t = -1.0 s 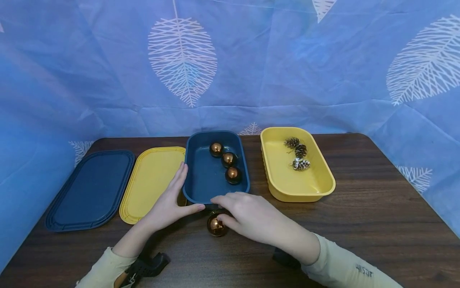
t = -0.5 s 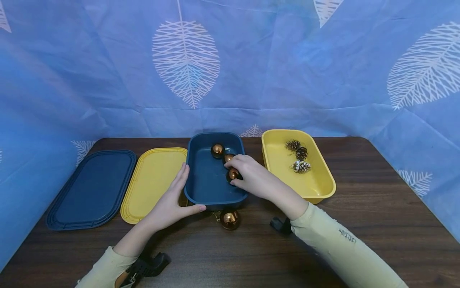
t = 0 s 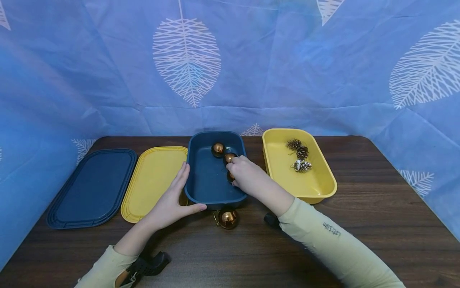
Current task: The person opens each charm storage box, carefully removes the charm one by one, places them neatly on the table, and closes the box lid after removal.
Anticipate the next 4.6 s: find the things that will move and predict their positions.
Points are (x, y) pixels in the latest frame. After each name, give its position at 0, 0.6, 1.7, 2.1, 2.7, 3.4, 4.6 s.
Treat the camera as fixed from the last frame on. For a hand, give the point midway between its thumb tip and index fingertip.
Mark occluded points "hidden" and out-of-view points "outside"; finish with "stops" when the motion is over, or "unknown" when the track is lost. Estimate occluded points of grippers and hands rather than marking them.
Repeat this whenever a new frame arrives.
shiny copper ball ornament: (232, 176) (236, 175) (256, 217) (256, 216) (254, 213) stops
right hand: (235, 177) (239, 177) (260, 215) (259, 214) (259, 211) (257, 172) (232, 157)

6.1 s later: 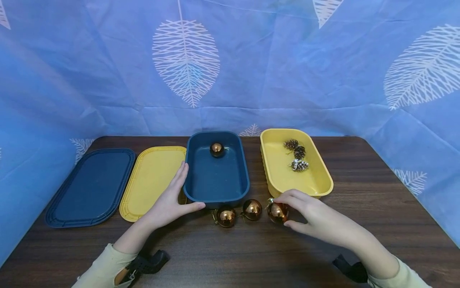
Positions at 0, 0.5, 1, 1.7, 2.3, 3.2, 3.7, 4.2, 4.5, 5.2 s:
right hand: (284, 214) (284, 215) (286, 212) (286, 209) (284, 209) (275, 184) (239, 143) (216, 137) (213, 140) (217, 151)

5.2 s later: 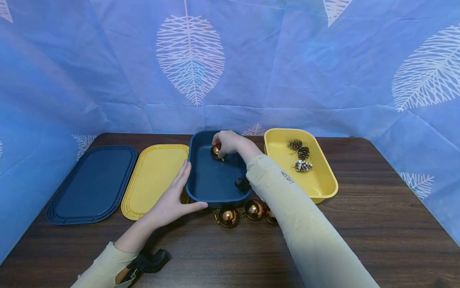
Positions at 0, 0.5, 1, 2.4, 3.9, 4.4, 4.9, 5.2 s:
shiny copper ball ornament: (218, 150) (212, 150) (255, 171) (304, 215) (304, 217) (299, 215) stops
right hand: (220, 150) (215, 151) (255, 172) (305, 214) (306, 216) (311, 212) (319, 178) (315, 166)

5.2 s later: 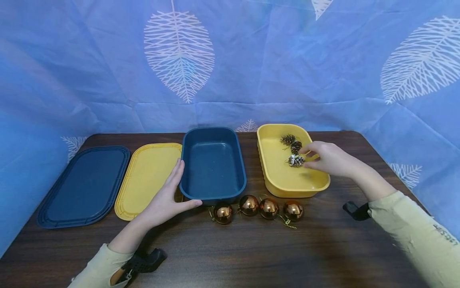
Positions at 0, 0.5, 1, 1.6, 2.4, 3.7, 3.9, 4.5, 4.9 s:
white-tipped pine cone: (296, 161) (296, 161) (297, 162) (285, 164) (229, 236) (229, 241) (231, 246) stops
right hand: (307, 160) (300, 160) (300, 163) (286, 167) (230, 239) (235, 232) (245, 214) (297, 155) (303, 147)

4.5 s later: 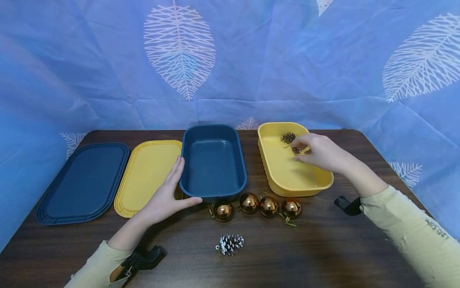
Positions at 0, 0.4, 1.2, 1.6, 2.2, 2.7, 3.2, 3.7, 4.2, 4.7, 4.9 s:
white-tipped pine cone: (297, 148) (297, 148) (298, 152) (299, 153) (296, 156) (285, 162) (261, 224) (259, 231) (260, 233) (258, 230) (257, 226)
right hand: (298, 154) (304, 146) (303, 147) (303, 154) (301, 155) (287, 163) (263, 226) (261, 234) (261, 235) (262, 232) (265, 221)

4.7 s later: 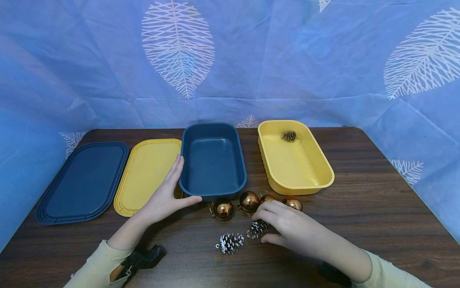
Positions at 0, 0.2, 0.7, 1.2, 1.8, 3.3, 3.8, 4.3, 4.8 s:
white-tipped pine cone: (289, 136) (289, 136) (289, 136) (289, 136) (289, 136) (292, 145) (283, 162) (287, 222) (284, 229)
right hand: (262, 231) (265, 220) (300, 157) (304, 141) (298, 134) (296, 147) (288, 164) (292, 225) (289, 232)

